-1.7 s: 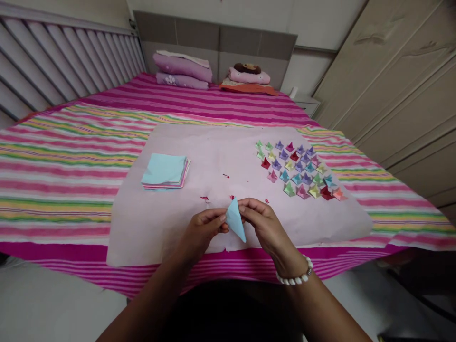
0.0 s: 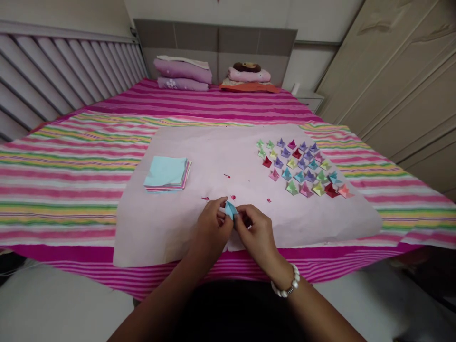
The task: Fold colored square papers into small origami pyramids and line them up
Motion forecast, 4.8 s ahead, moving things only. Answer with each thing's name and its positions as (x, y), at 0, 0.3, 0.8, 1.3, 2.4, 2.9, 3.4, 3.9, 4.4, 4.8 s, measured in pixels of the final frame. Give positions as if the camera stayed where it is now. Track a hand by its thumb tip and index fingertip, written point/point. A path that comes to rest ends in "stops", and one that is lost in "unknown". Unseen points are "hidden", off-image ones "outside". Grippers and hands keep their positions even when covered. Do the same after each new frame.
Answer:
light blue folded origami paper: (230, 209) (230, 209) (232, 216) (227, 208) (229, 211) (235, 215) (236, 210) (237, 213) (235, 220) (235, 215)
left hand: (229, 217)/(229, 199) (229, 214)/(231, 203) (229, 215)/(226, 200) (229, 214)/(228, 203) (229, 211)/(229, 202) (236, 211)/(239, 202) (235, 220)/(237, 203) (236, 227)/(237, 204) (241, 234)/(238, 207) (237, 227)/(234, 208)
right hand: (237, 215)/(231, 213) (234, 214)/(228, 214) (237, 214)/(230, 213) (234, 211)/(229, 214) (237, 215)/(230, 207) (239, 212)/(234, 209) (235, 211)/(233, 210) (240, 212)/(241, 211) (237, 218)/(234, 210) (236, 211)/(235, 210)

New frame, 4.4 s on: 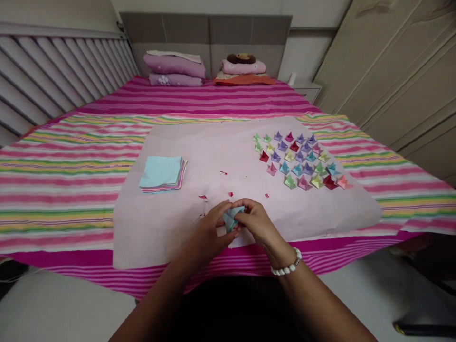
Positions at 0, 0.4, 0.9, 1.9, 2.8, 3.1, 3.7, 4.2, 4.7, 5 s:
light blue folded origami paper: (232, 218) (232, 212) (228, 214) (231, 213) (234, 217) (229, 218) (236, 227) (236, 210) (241, 210) (241, 213)
left hand: (238, 232)/(235, 205) (234, 225)/(231, 205) (232, 224)/(224, 207) (224, 218)/(224, 216) (240, 243)/(238, 212) (235, 228)/(232, 220) (235, 230)/(236, 229) (227, 218)/(231, 218) (233, 223)/(239, 216) (230, 220)/(227, 203)
right hand: (234, 216)/(231, 208) (233, 209)/(232, 208) (231, 206)/(236, 208) (232, 208)/(231, 207) (235, 207)/(229, 207) (233, 210)/(224, 207) (236, 209)/(226, 212) (252, 206)/(234, 213) (237, 214)/(237, 202) (235, 217)/(239, 198)

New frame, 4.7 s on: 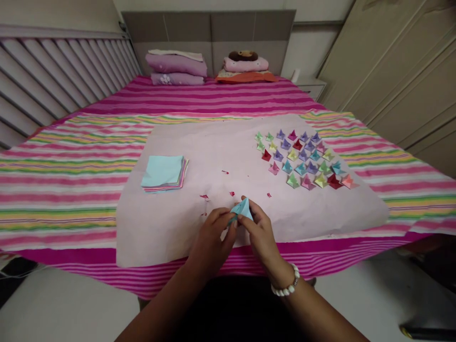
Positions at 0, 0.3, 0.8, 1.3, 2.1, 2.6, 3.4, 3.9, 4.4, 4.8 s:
light blue folded origami paper: (242, 210) (243, 213) (234, 208) (235, 216) (230, 209) (233, 213) (236, 214) (237, 217) (238, 218) (234, 214)
left hand: (234, 223)/(240, 216) (231, 220)/(229, 203) (227, 217)/(228, 195) (230, 222)/(234, 199) (231, 212)/(229, 227) (229, 210)/(233, 224) (233, 210)/(228, 215) (236, 211)/(232, 210) (234, 213)/(234, 214) (235, 219)/(236, 213)
right hand: (238, 214)/(238, 202) (236, 217)/(241, 198) (241, 210)/(241, 210) (251, 206)/(237, 214) (232, 220)/(239, 210) (239, 219)/(240, 210) (239, 217)/(239, 201) (240, 210)/(237, 208) (240, 210)/(237, 207) (235, 216)/(231, 209)

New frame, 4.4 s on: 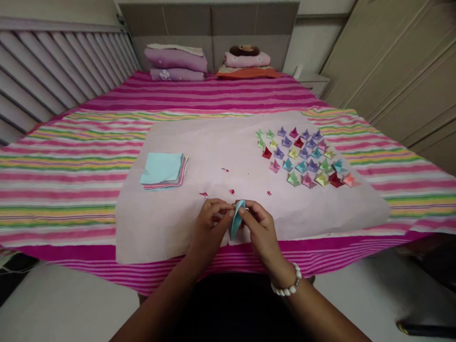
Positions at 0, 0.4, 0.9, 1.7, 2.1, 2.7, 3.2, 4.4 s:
left hand: (233, 211)/(233, 212) (234, 217)/(235, 211) (227, 218)/(228, 205) (239, 225)/(239, 206) (235, 218)/(240, 211) (236, 217)/(234, 227) (240, 223)/(236, 232) (240, 224)/(235, 225)
right hand: (240, 208)/(236, 204) (234, 214)/(230, 207) (238, 220)/(226, 211) (245, 210)/(241, 206) (245, 204)/(242, 204) (237, 207)/(240, 210) (233, 209)/(237, 212) (242, 205)/(246, 212)

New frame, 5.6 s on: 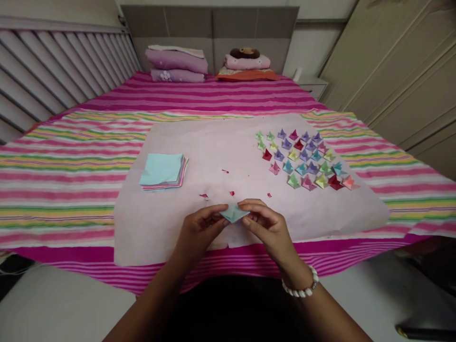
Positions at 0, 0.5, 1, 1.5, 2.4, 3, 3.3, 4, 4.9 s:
light blue folded origami paper: (234, 213) (233, 215) (235, 217) (231, 219) (233, 223) (237, 224) (231, 222) (235, 222) (234, 219)
left hand: (230, 221)/(229, 208) (228, 215)/(231, 210) (226, 214)/(224, 226) (225, 213)/(219, 227) (226, 213)/(222, 230) (234, 222)/(237, 217) (225, 221)/(231, 213) (226, 224)/(234, 217) (228, 216)/(229, 214)
right hand: (244, 219)/(242, 208) (244, 217)/(240, 212) (243, 213)/(240, 206) (243, 217)/(237, 210) (236, 221)/(235, 216) (235, 214)/(235, 220) (234, 221)/(231, 210) (240, 222)/(238, 217) (243, 217)/(236, 212)

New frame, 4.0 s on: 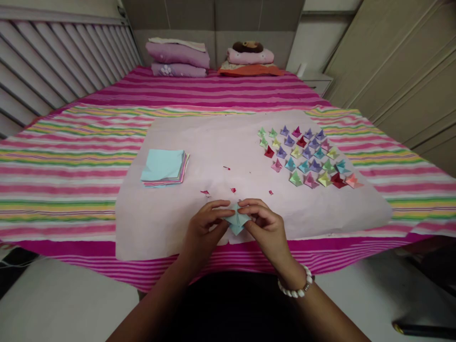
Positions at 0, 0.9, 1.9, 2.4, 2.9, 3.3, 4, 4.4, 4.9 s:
left hand: (227, 221)/(236, 214) (229, 212)/(230, 211) (231, 218)/(228, 216) (232, 220)/(229, 217) (229, 220)/(230, 216) (230, 221)/(230, 213) (234, 219)/(233, 215) (230, 214)/(233, 218) (226, 207)/(226, 216)
right hand: (241, 219)/(239, 214) (244, 214)/(238, 209) (237, 218)/(235, 213) (238, 222)/(235, 221) (236, 220)/(238, 213) (240, 218)/(237, 210) (239, 216)/(237, 220) (236, 215)/(238, 221) (234, 213)/(233, 211)

